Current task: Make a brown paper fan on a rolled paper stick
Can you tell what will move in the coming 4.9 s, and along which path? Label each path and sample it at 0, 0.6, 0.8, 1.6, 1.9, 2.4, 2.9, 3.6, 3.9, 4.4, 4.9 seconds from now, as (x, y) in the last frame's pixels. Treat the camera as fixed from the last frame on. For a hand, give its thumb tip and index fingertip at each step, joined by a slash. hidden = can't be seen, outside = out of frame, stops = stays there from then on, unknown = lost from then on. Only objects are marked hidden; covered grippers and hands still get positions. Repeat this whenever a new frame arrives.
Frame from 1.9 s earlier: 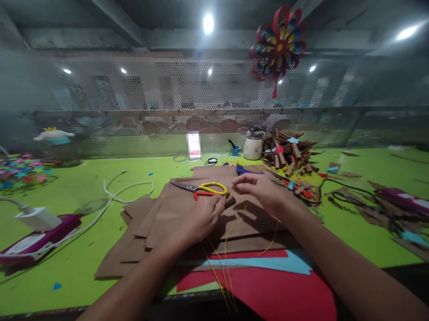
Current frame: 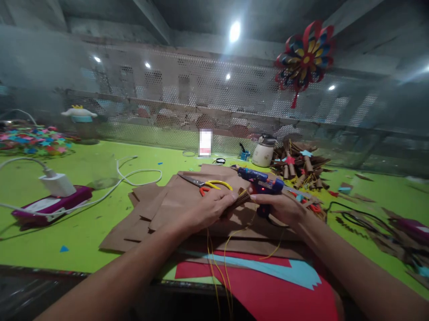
blue hot glue gun: (261, 181) (272, 176) (268, 179) (258, 183) (268, 182) (257, 192) stops
rolled brown paper stick: (235, 204) (239, 200) (241, 199) (235, 186) (222, 187) stops
yellow string: (249, 221) (253, 218) (253, 220) (249, 218) (235, 221) stops
left hand: (238, 195)/(234, 215) (239, 195)/(241, 212) (241, 196)/(240, 213) (234, 187)/(238, 197) (224, 186)/(225, 195) stops
right hand: (252, 197)/(250, 192) (258, 186)/(261, 187) (255, 189)/(259, 190) (249, 193)/(247, 194) (257, 189)/(261, 198) (248, 198)/(255, 215) (248, 196)/(258, 215) stops

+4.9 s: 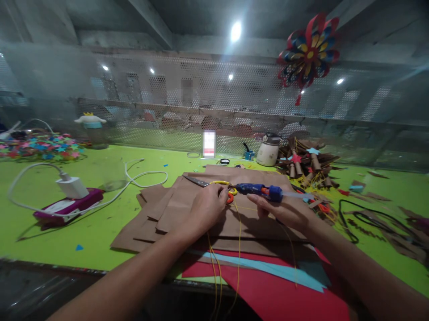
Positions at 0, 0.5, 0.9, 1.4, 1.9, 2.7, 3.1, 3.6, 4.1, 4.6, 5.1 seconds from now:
blue hot glue gun: (259, 191) (261, 189) (259, 191) (262, 190) (261, 191) (258, 193) (259, 180) (259, 171) (262, 174) stops
left hand: (228, 189)/(229, 195) (227, 189)/(228, 192) (228, 189)/(229, 193) (227, 188)/(228, 193) (228, 188)/(228, 194) (227, 188)/(229, 192) (228, 188)/(229, 192) (230, 185)/(235, 195) (235, 187)/(236, 193) (240, 191)/(241, 195) (240, 190)/(239, 198)

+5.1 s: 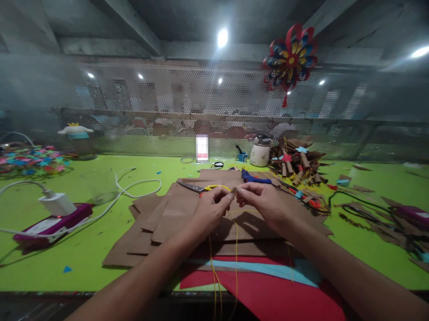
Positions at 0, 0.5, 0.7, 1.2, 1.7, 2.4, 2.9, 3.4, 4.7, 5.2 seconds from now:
rolled brown paper stick: (229, 195) (231, 198) (230, 197) (230, 203) (228, 199) (210, 197) (211, 197) (213, 200) (221, 218) (229, 205)
yellow string: (237, 229) (238, 230) (238, 231) (238, 235) (240, 227) (228, 224) (232, 220) (234, 225) (249, 235) (247, 237)
left hand: (234, 194)/(234, 202) (238, 196)/(235, 204) (234, 196)/(233, 203) (238, 201)/(234, 208) (232, 194)/(231, 201) (221, 183)/(218, 191) (222, 183)/(222, 190) (224, 185)/(225, 190) (238, 202)/(243, 220) (244, 207)/(238, 209)
right hand: (237, 190)/(237, 198) (236, 189)/(238, 198) (240, 187)/(238, 197) (237, 188)/(235, 182) (261, 169)/(264, 175) (259, 171)/(261, 177) (259, 169)/(261, 181) (255, 174)/(258, 184) (243, 206)/(234, 187) (244, 195)/(237, 186)

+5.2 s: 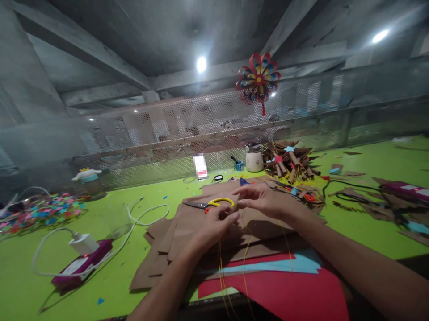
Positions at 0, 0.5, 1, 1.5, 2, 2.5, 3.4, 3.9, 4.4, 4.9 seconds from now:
rolled brown paper stick: (230, 215) (231, 207) (230, 212) (236, 218) (229, 215) (220, 206) (98, 240) (215, 222) (218, 222) (214, 225)
yellow string: (249, 241) (253, 238) (252, 239) (256, 240) (258, 235) (287, 239) (145, 225) (254, 204) (159, 252) (279, 208)
left hand: (242, 214)/(239, 217) (236, 210)/(236, 216) (239, 211)/(240, 214) (234, 208)/(247, 217) (236, 213)/(236, 218) (226, 206)/(225, 214) (110, 235)/(125, 224) (220, 225)/(224, 221) (220, 225)/(222, 222) unknown
right hand: (239, 204)/(233, 197) (246, 185)/(245, 193) (236, 200)/(236, 200) (241, 198)/(244, 206) (247, 204)/(236, 197) (265, 189)/(267, 192) (188, 206)/(192, 208) (282, 187)/(286, 188) (232, 213)/(225, 210) (225, 228)/(222, 231)

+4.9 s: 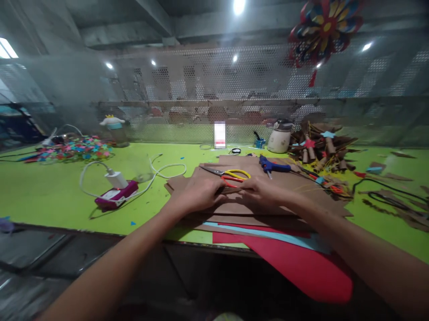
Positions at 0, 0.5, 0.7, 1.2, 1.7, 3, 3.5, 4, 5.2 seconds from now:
rolled brown paper stick: (230, 189) (229, 189) (230, 189) (234, 196) (236, 198) hidden hidden (239, 187) (249, 190)
yellow string: (306, 187) (306, 187) (199, 213) (214, 197) (201, 198) (261, 183) (278, 191) (264, 185) (291, 189)
brown paper sheet: hidden hidden hidden hidden hidden hidden hidden (350, 262) (360, 260)
right hand: (241, 194)/(236, 196) (240, 194)/(239, 195) (243, 192)/(245, 196) (246, 203)/(249, 204) (250, 205)/(255, 206) (272, 189)/(267, 190) (302, 176)/(298, 171) (289, 186)/(289, 194) (360, 267)/(349, 275)

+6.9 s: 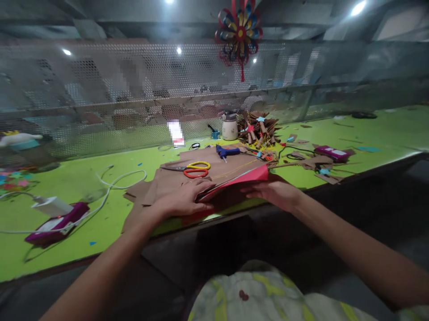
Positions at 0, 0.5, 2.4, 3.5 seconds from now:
brown paper sheet: (276, 180) (266, 179) hidden (292, 161)
left hand: (212, 206)/(217, 186) (207, 187)/(203, 185) (208, 192)/(216, 190) (212, 187)/(212, 190)
right hand: (253, 186)/(246, 186) (255, 197)/(245, 192) unknown

